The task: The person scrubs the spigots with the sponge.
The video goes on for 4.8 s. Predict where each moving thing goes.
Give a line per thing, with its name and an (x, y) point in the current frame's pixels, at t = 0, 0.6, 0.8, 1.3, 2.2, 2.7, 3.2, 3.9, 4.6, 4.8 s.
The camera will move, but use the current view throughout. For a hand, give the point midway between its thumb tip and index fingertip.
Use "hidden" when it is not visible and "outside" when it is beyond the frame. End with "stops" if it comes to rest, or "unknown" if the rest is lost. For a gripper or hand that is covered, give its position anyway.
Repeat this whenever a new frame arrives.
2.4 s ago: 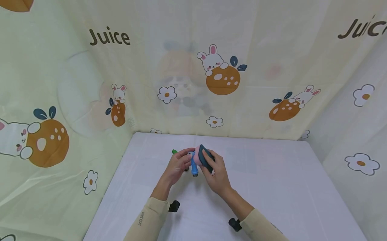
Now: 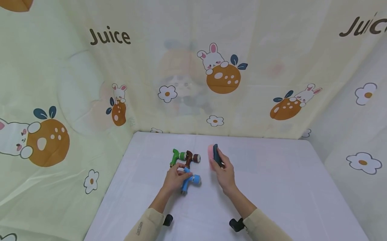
brown spigot: (191, 158) (191, 158) (191, 158) (191, 158) (198, 159) (201, 159) (200, 155) (198, 155) (199, 162) (199, 163)
pink and dark teal sponge: (215, 155) (216, 156) (215, 156) (215, 156) (213, 156) (214, 157) (216, 155) (212, 155) (206, 155) (207, 155)
left hand: (196, 169) (193, 172) (193, 172) (197, 160) (208, 161) (209, 157) (209, 152) (205, 150) (206, 155) (207, 156)
right hand: (220, 152) (221, 153) (220, 153) (219, 153) (217, 154) (218, 154) (220, 153) (217, 154) (212, 156) (212, 156)

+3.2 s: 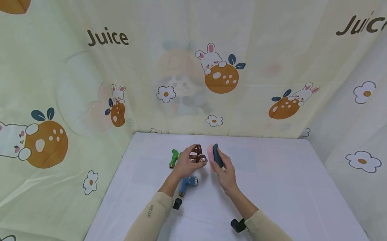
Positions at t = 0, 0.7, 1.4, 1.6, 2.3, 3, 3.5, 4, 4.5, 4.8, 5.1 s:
brown spigot: (199, 155) (197, 155) (198, 162) (198, 163) (202, 164) (194, 154) (193, 153) (194, 155) (196, 157) stops
pink and dark teal sponge: (215, 155) (211, 155) (205, 155) (205, 155) (213, 151) (208, 156) (204, 158) (204, 157) (206, 157) (208, 157) (210, 158)
left hand: (208, 152) (204, 150) (205, 154) (206, 156) (210, 160) (201, 152) (201, 152) (201, 152) (202, 154) stops
right hand: (219, 153) (216, 154) (211, 156) (211, 156) (216, 151) (214, 156) (209, 157) (209, 156) (210, 155) (212, 155) (214, 155)

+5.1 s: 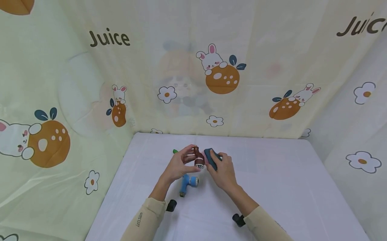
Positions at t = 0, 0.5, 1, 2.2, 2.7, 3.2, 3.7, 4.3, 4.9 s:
brown spigot: (198, 157) (199, 157) (197, 155) (193, 152) (196, 155) (195, 155) (190, 153) (191, 154) (188, 160)
pink and dark teal sponge: (210, 158) (213, 159) (217, 160) (205, 158) (208, 157) (212, 160) (205, 160) stops
left hand: (205, 156) (204, 155) (201, 152) (200, 151) (203, 154) (201, 153) (197, 150) (199, 149) (200, 156)
right hand: (214, 156) (217, 156) (221, 157) (210, 157) (212, 155) (215, 158) (212, 160) (207, 162) (208, 161)

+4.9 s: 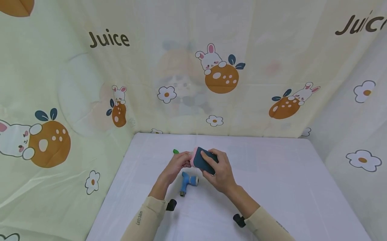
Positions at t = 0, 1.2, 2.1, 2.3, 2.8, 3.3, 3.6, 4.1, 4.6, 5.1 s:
brown spigot: (188, 160) (191, 156) (193, 158) (193, 158) (194, 159) (193, 156) (191, 154) (195, 153) (199, 149) (199, 150)
pink and dark teal sponge: (203, 160) (206, 159) (209, 157) (210, 156) (213, 155) (214, 155) (205, 161) (206, 159) (210, 156) (210, 156)
right hand: (207, 160) (211, 159) (214, 158) (215, 157) (218, 155) (219, 155) (211, 160) (212, 159) (215, 157) (215, 155)

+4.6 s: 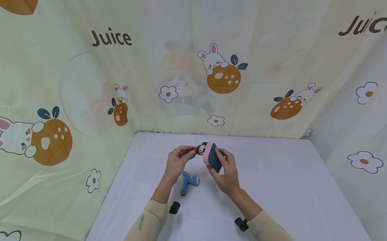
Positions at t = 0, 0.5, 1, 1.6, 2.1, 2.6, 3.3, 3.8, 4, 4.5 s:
brown spigot: (200, 149) (201, 150) (202, 151) (205, 154) (204, 157) (199, 157) (205, 160) (208, 163) (208, 164) (199, 155)
pink and dark teal sponge: (212, 156) (211, 156) (216, 155) (219, 154) (219, 155) (213, 159) (218, 155) (220, 154) (222, 154) (209, 161)
left hand: (201, 149) (204, 152) (207, 153) (209, 157) (208, 158) (205, 157) (209, 160) (211, 163) (211, 163) (205, 155)
right hand: (217, 156) (216, 155) (220, 153) (221, 151) (223, 151) (217, 158) (222, 151) (224, 150) (226, 149) (215, 160)

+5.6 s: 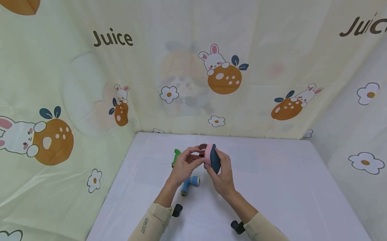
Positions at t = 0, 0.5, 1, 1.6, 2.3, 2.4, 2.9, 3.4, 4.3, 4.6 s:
brown spigot: (201, 151) (200, 157) (200, 163) (202, 165) (202, 162) (202, 162) (197, 156) (197, 164) (202, 166) (202, 165)
pink and dark teal sponge: (212, 157) (210, 159) (210, 158) (211, 156) (213, 154) (214, 154) (206, 162) (209, 160) (212, 158) (211, 156)
left hand: (209, 154) (207, 151) (207, 153) (208, 156) (209, 157) (207, 155) (202, 149) (203, 153) (207, 159) (208, 159)

